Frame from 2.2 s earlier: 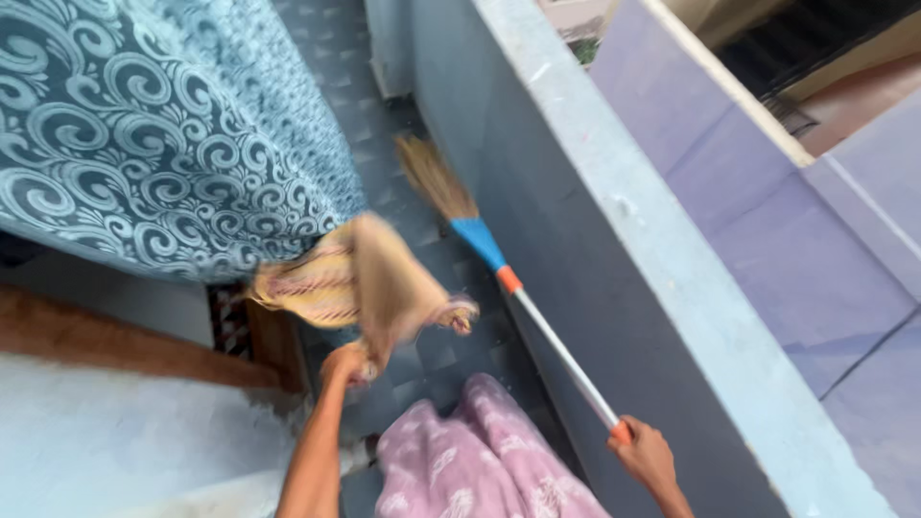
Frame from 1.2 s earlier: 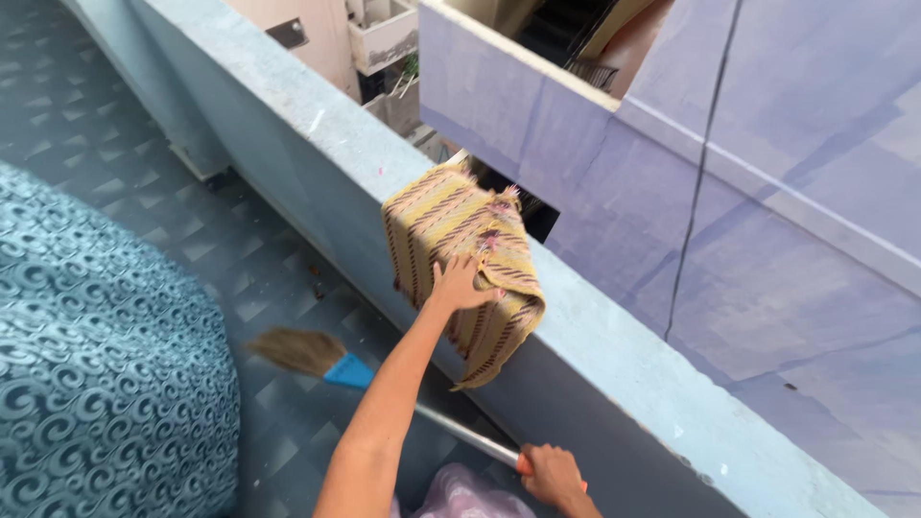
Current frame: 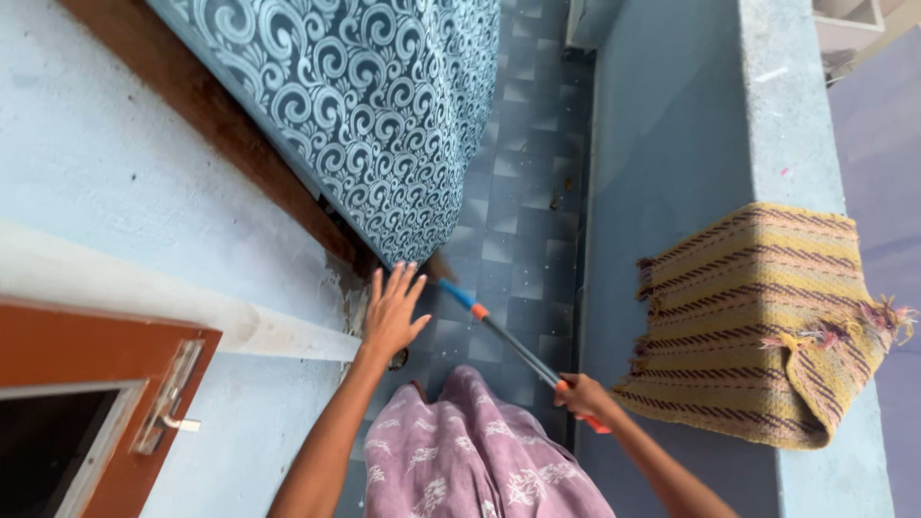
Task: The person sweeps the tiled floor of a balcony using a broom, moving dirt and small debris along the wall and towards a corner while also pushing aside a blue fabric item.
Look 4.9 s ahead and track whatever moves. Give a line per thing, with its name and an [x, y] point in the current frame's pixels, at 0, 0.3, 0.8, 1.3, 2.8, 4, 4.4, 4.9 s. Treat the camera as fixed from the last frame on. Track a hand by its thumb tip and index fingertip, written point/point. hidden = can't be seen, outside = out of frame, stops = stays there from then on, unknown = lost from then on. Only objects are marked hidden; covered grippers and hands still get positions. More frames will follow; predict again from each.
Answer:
grass broom with blue and orange handle: [485, 315] [510, 321] [520, 280] [470, 281] [548, 235] [555, 199] [581, 141] [571, 117]
blue swirl-patterned curtain: [367, 108] [367, 108] [337, 29] [313, 49] [310, 39] outside outside outside
left hand: [429, 317]/[422, 275] [486, 232]/[499, 185] [440, 106]/[450, 57] [352, 93]/[350, 43] [305, 84]/[295, 30] [414, 90]/[402, 53] [449, 34]/outside [275, 52]/[251, 14]
right hand: [558, 389]/[557, 376] [561, 388]/[561, 380] [563, 362]/[568, 350] [536, 323]/[534, 310] [618, 285]/[619, 281] [550, 228]/[555, 235] [564, 201]/[574, 208] [562, 177]/[572, 179]

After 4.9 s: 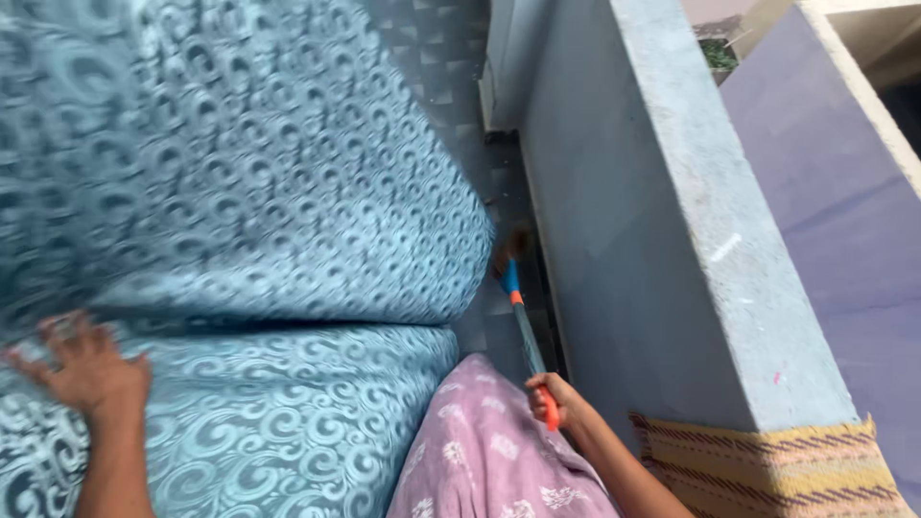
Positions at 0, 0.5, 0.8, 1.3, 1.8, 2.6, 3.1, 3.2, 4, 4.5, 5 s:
grass broom with blue and orange handle: [518, 304] [466, 285] [445, 303] [390, 345] [380, 286] [396, 179] [452, 179] [465, 208] [451, 346] [446, 372] [450, 315]
blue swirl-patterned curtain: [230, 245] [146, 205] [134, 200] [118, 206] [111, 168] [144, 102] [197, 83] stops
left hand: [136, 361]/[92, 331] [268, 225]/[253, 190] [166, 216]/[144, 171] [149, 226]/[132, 179] [206, 207]/[188, 189] [294, 91]/[294, 50] [421, 83]/[439, 49] [437, 107]/[458, 77] [453, 185]/[483, 167] [456, 217]/[487, 201] [459, 231]/[490, 217]
right hand: [526, 381]/[538, 385] [500, 376]/[506, 377] [462, 344]/[475, 348] [479, 355]/[486, 356] [445, 316]/[447, 321] [450, 224]/[449, 219] [460, 263]/[478, 264] [451, 299]/[471, 302] [390, 360]/[383, 363] [349, 392]/[354, 393] [380, 337]/[383, 344]

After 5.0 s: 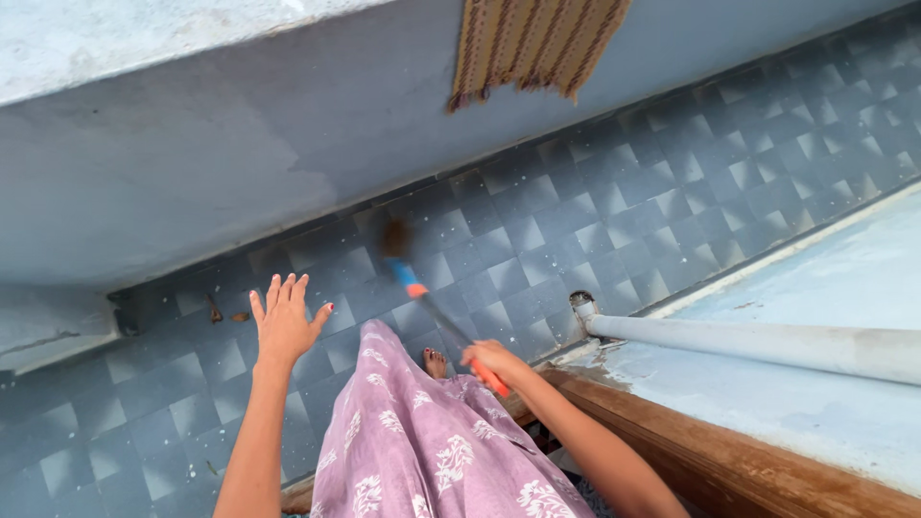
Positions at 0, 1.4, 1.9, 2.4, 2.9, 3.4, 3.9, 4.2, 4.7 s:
grass broom with blue and orange handle: [420, 295] [317, 351] [238, 355] [165, 386] [140, 369] [160, 386] [148, 431] [129, 425] [164, 389]
left hand: [329, 308]/[299, 277] [181, 468]/[133, 465] outside outside outside outside outside outside outside
right hand: [467, 358]/[470, 354] [321, 404]/[329, 402] [262, 414]/[272, 411] [255, 413]/[271, 408] [235, 389]/[240, 373] [250, 391]/[262, 379] [223, 430]/[234, 428] [222, 440]/[234, 437] [254, 413]/[264, 410]

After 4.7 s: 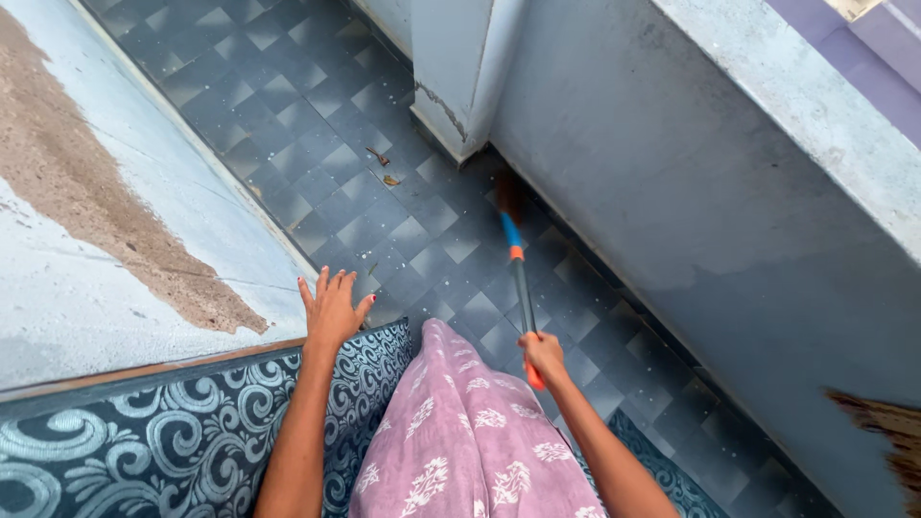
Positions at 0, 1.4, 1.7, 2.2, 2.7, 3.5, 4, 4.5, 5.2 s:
grass broom with blue and orange handle: [517, 259] [438, 266] [455, 299] [440, 259] [443, 206] [422, 147] [548, 356] [434, 224] [432, 161]
left hand: [371, 298]/[351, 272] [351, 308]/[330, 284] [344, 311]/[322, 288] [343, 308]/[318, 283] [310, 281]/[277, 265] [402, 316]/[367, 322] [447, 372]/[416, 388] [453, 328]/[422, 344] [448, 239]/[413, 242]
right hand: [524, 340]/[523, 343] [463, 348]/[472, 351] [451, 342]/[458, 346] [444, 303]/[455, 308] [467, 241]/[481, 246] [509, 167]/[520, 171] [580, 247]/[589, 235] [504, 175]/[498, 178] [509, 123]/[504, 127]

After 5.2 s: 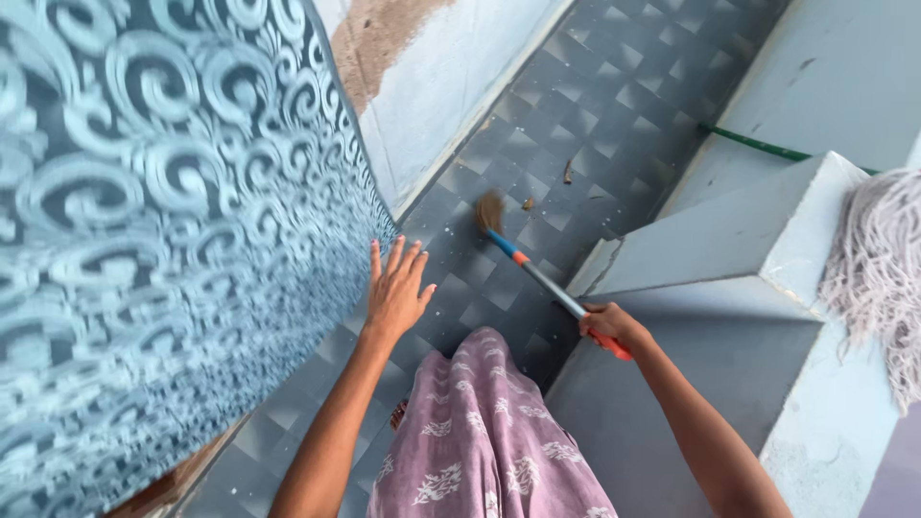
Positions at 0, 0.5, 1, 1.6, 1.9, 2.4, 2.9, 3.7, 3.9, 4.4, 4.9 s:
grass broom with blue and orange handle: [524, 262] [564, 283] [583, 278] [614, 239] [615, 225] [608, 188] [612, 191] [651, 170] [655, 165] [633, 138] [668, 147]
left hand: [433, 287]/[422, 253] [486, 266]/[483, 225] [513, 253]/[510, 215] [534, 213]/[537, 177] [524, 185]/[528, 151] [508, 157]/[514, 126] [496, 141]/[502, 111] [513, 115]/[518, 85] [526, 110]/[530, 81] [544, 101]/[547, 74] [529, 108]/[529, 81]
right hand: [582, 329]/[580, 327] [626, 336]/[622, 335] [642, 331]/[640, 331] [635, 309]/[636, 314] [592, 292]/[589, 292] [572, 232]/[577, 241] [578, 219]/[583, 228] [610, 222]/[604, 225] [627, 216]/[624, 221] [621, 206]/[619, 208] [639, 210]/[637, 215]

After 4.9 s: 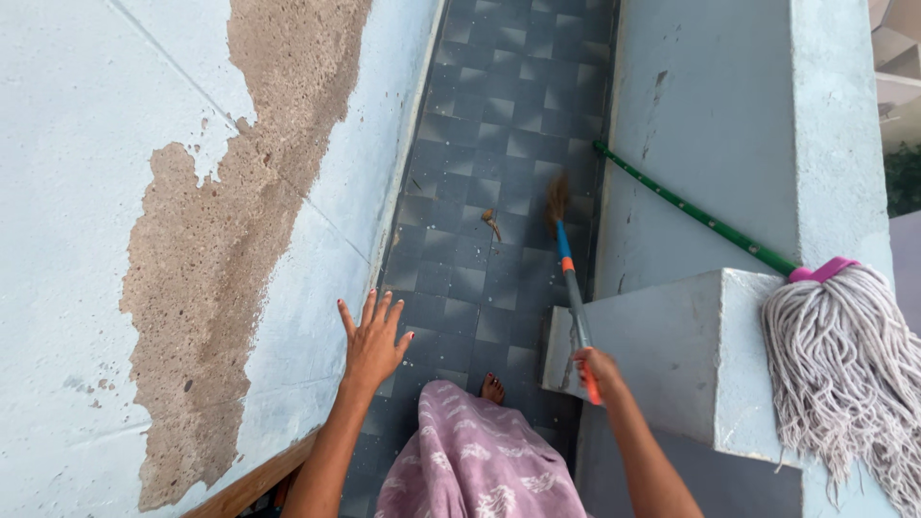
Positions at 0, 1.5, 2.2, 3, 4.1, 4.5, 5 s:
grass broom with blue and orange handle: [568, 269] [453, 323] [430, 308] [461, 325] [477, 286] [465, 241] [434, 248]
left hand: [409, 333]/[398, 302] [375, 358]/[358, 327] [359, 377]/[340, 339] [395, 345]/[378, 300] [444, 270]/[426, 219] [415, 280]/[394, 231] [397, 246]/[376, 198]
right hand: [570, 348]/[571, 354] [531, 402]/[537, 406] [500, 366]/[500, 364] [554, 341]/[552, 340] [567, 319]/[563, 307] [521, 295]/[520, 285] [494, 282]/[491, 286]

